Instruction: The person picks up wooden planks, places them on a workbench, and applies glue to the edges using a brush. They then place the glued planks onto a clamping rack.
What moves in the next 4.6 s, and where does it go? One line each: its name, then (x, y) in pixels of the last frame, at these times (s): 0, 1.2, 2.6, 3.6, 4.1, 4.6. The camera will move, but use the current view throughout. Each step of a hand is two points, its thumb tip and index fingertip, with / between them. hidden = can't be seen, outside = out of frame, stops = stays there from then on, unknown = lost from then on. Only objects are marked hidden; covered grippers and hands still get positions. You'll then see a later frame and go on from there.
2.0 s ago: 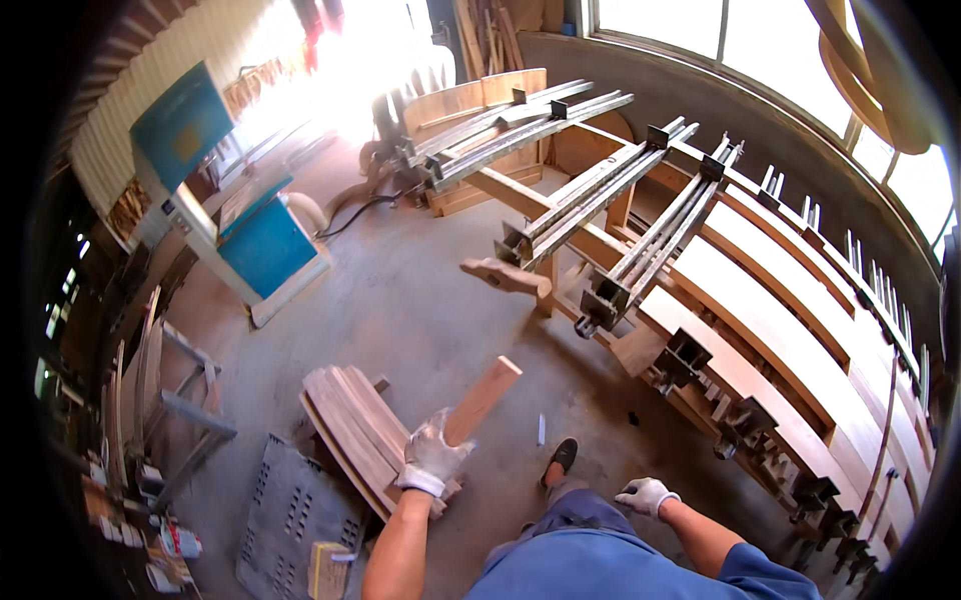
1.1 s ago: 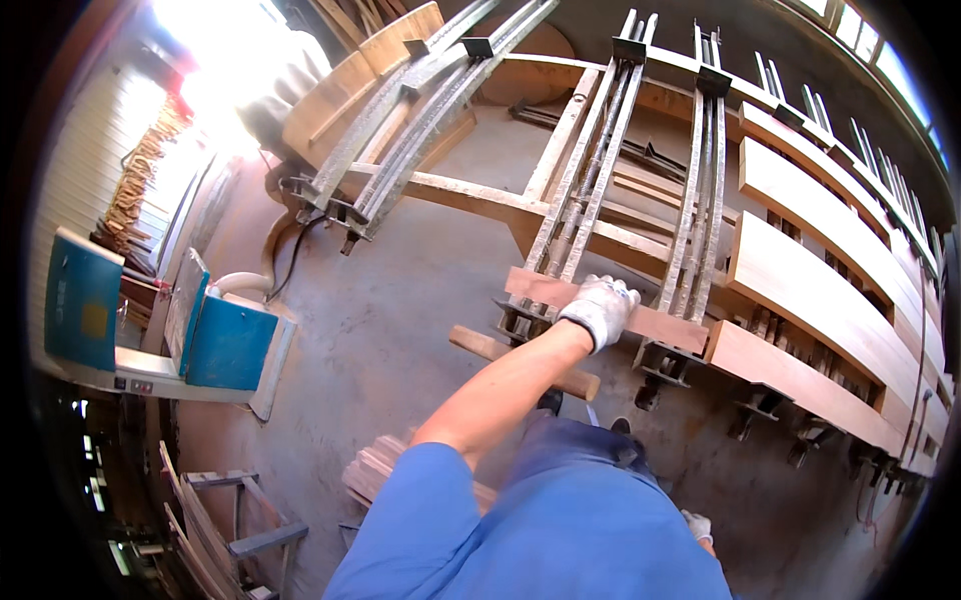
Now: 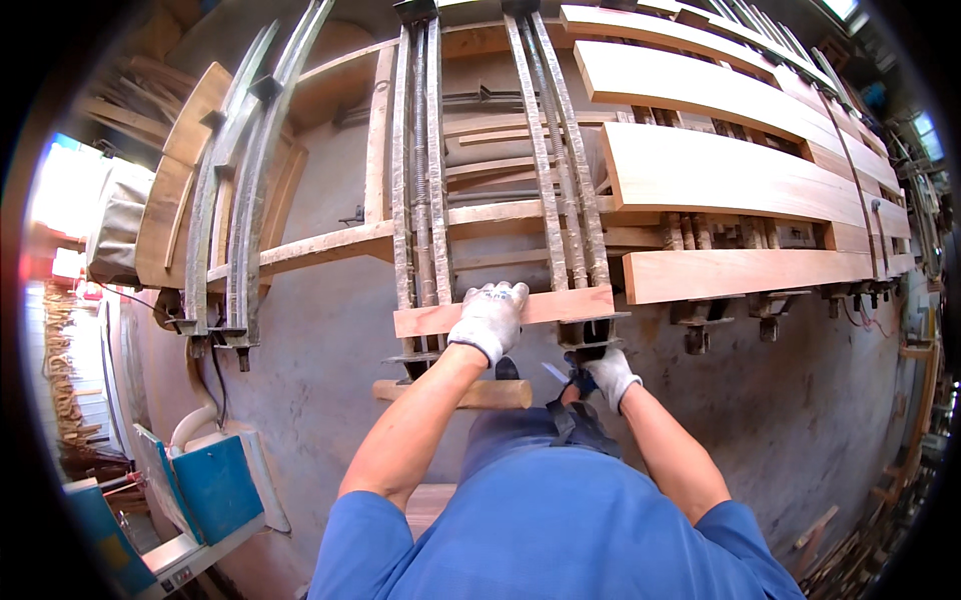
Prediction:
left hand: (509, 319)/(518, 300) (519, 311)/(526, 296) (462, 325)/(425, 291) (426, 373)/(386, 344) (509, 338)/(506, 284) (492, 326)/(497, 286)
right hand: (569, 355)/(574, 355) (575, 343)/(583, 346) (577, 342)/(587, 340) (564, 346)/(577, 349) (556, 346)/(571, 347) (628, 447)/(626, 464)

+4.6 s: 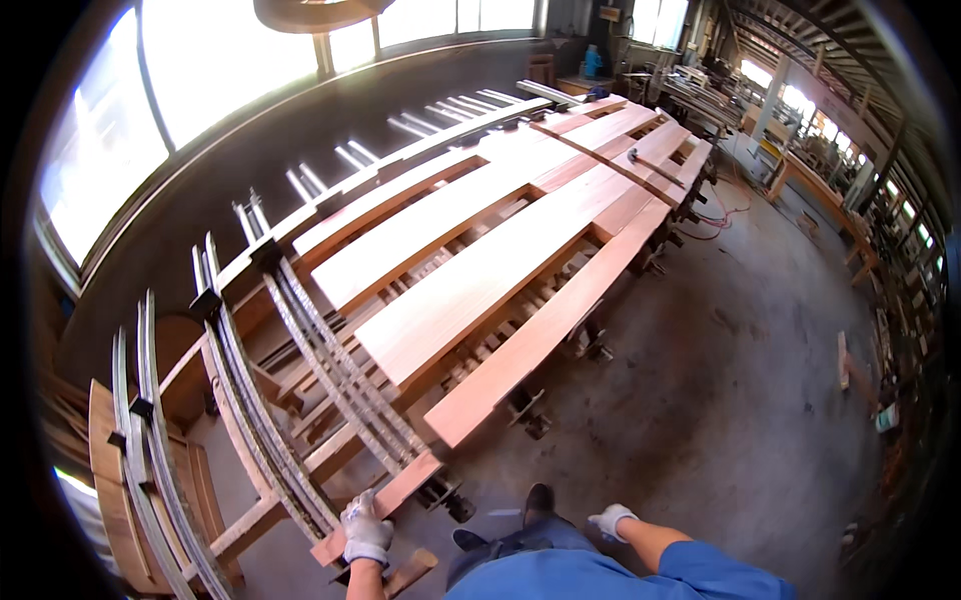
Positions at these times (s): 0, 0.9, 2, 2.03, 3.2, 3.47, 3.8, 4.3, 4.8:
short reddish wooden plank: (378, 507) (365, 507) (619, 453) (629, 449) (755, 294) (711, 290) (703, 317) (747, 247) (759, 230)
left hand: (389, 522)/(371, 493) (383, 526)/(363, 499) (617, 483)/(600, 462) (627, 478)/(609, 457) (761, 307)/(751, 298) (720, 304)/(703, 296) (710, 322)/(694, 322) (754, 252)/(739, 247) (764, 234)/(752, 229)
right hand: (588, 520)/(602, 531) (612, 514)/(613, 524) (665, 508)/(661, 518) (671, 508)/(667, 517) (746, 446)/(741, 458) (758, 429)/(754, 442) (813, 336)/(812, 339) (803, 318)/(802, 323) (807, 306)/(807, 311)

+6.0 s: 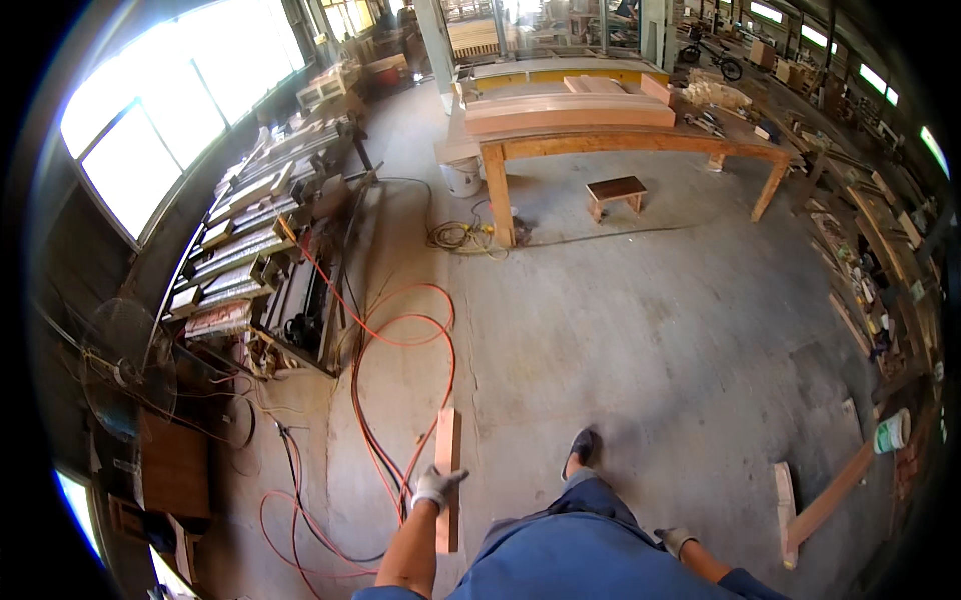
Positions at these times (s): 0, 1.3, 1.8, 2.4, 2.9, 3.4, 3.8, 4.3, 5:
short reddish wooden plank: (447, 480) (533, 192) (566, 125) (576, 110) (589, 110) (587, 113) (593, 111) (592, 107) (553, 105)
left hand: (463, 472)/(443, 471) (547, 194)/(533, 195) (568, 115)/(573, 123) (577, 106)/(580, 112) (566, 126)/(555, 118) stops
right hand: (655, 531)/(659, 540) (656, 309)/(659, 319) (634, 185)/(636, 192) (586, 123)/(594, 129) (607, 125)/(615, 122) (603, 131)/(612, 127) (607, 123)/(616, 126) (603, 122)/(613, 122) (558, 116)/(568, 118)

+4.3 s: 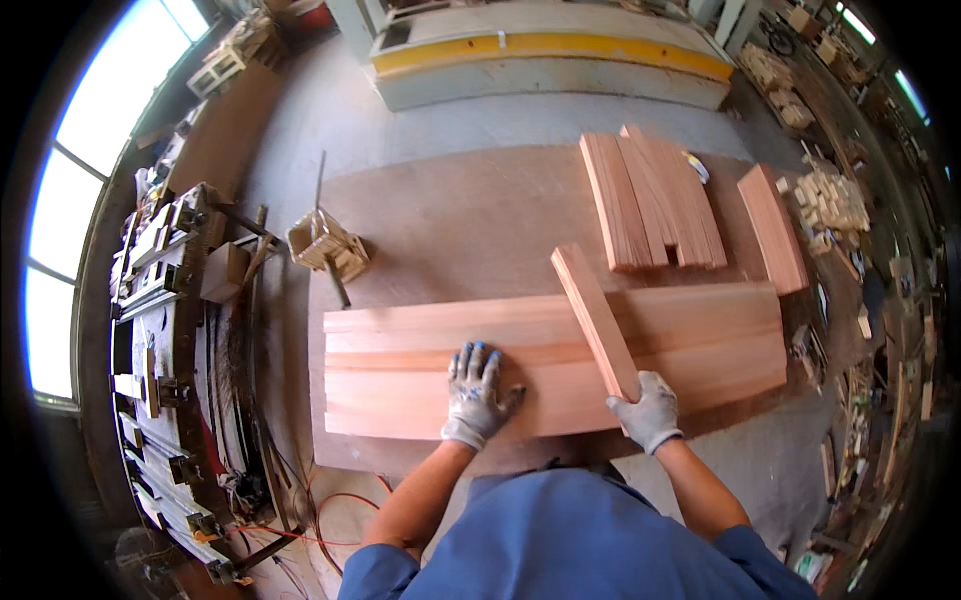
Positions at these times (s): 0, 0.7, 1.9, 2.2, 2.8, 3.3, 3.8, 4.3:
short reddish wooden plank: (599, 327) (506, 215) stops
short reddish wooden plank: (605, 201) (605, 201) (552, 206) (557, 206) (542, 207) (521, 208) (530, 211) (530, 207)
right hand: (611, 399)/(635, 387) (512, 267)/(536, 258) (569, 260)/(584, 252) (577, 238)/(569, 252) (554, 255)/(572, 252) (515, 277)/(556, 234) (541, 247)/(557, 238) (513, 271)/(561, 226)

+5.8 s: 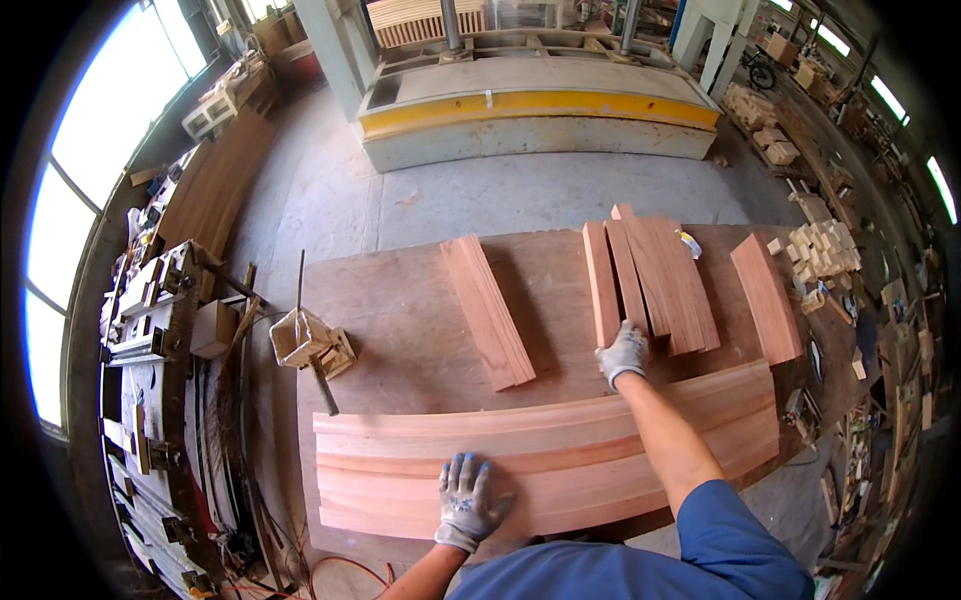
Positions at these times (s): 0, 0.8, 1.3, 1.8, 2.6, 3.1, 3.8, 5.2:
short reddish wooden plank: (602, 288) (523, 303) (514, 303) (505, 304) stops
short reddish wooden plank: (628, 280) (628, 280) (628, 280) (628, 280) (619, 287) (531, 296) stops
short reddish wooden plank: (646, 270) (646, 270) (646, 270) (646, 270) (646, 270) (646, 270) (644, 270) (621, 275)
right hand: (602, 348)/(623, 332) (553, 348)/(556, 331) (529, 353)/(548, 320) (477, 382)/(524, 328) (614, 347)/(634, 339) (546, 359)/(566, 342) (645, 331)/(662, 315) (610, 330)/(626, 326)

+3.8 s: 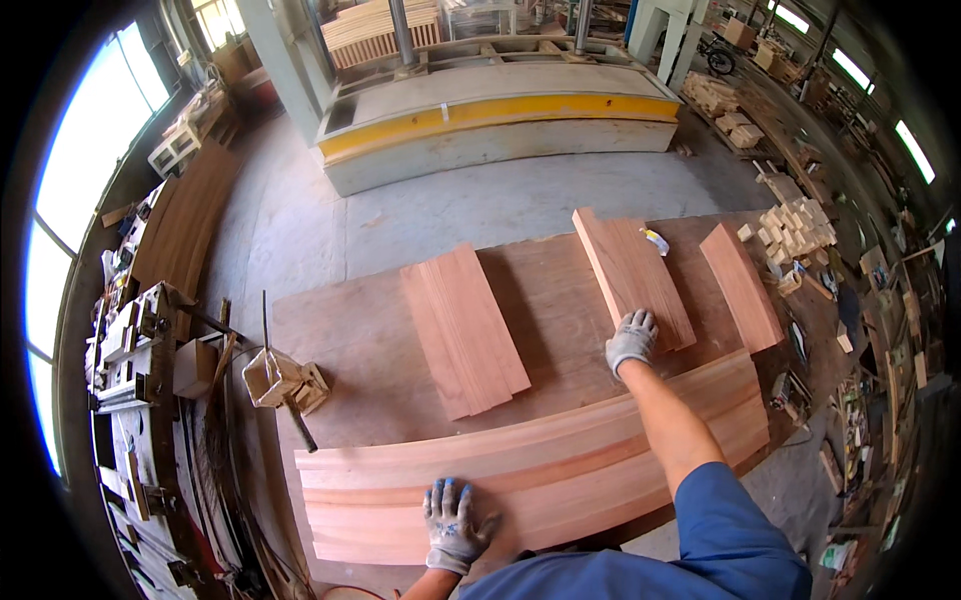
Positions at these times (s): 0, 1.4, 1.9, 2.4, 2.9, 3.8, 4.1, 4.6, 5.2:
short reddish wooden plank: (607, 273) (583, 281) (510, 309) stops
short reddish wooden plank: (637, 285) (637, 285) (637, 285) (637, 285) (617, 287) (528, 308) stops
left hand: (495, 519)/(470, 490) (496, 516)/(470, 488) (498, 518)/(470, 490) (495, 519)/(468, 490) (494, 520)/(466, 491) (487, 474)/(458, 444) (471, 427)/(432, 380) (483, 423)/(442, 365) (501, 410)/(477, 364)
right hand: (614, 334)/(630, 316) (578, 339)/(595, 331) (526, 374)/(545, 346) (583, 342)/(603, 324) (624, 351)/(637, 329) (548, 376)/(565, 349) (552, 391)/(568, 337) stops

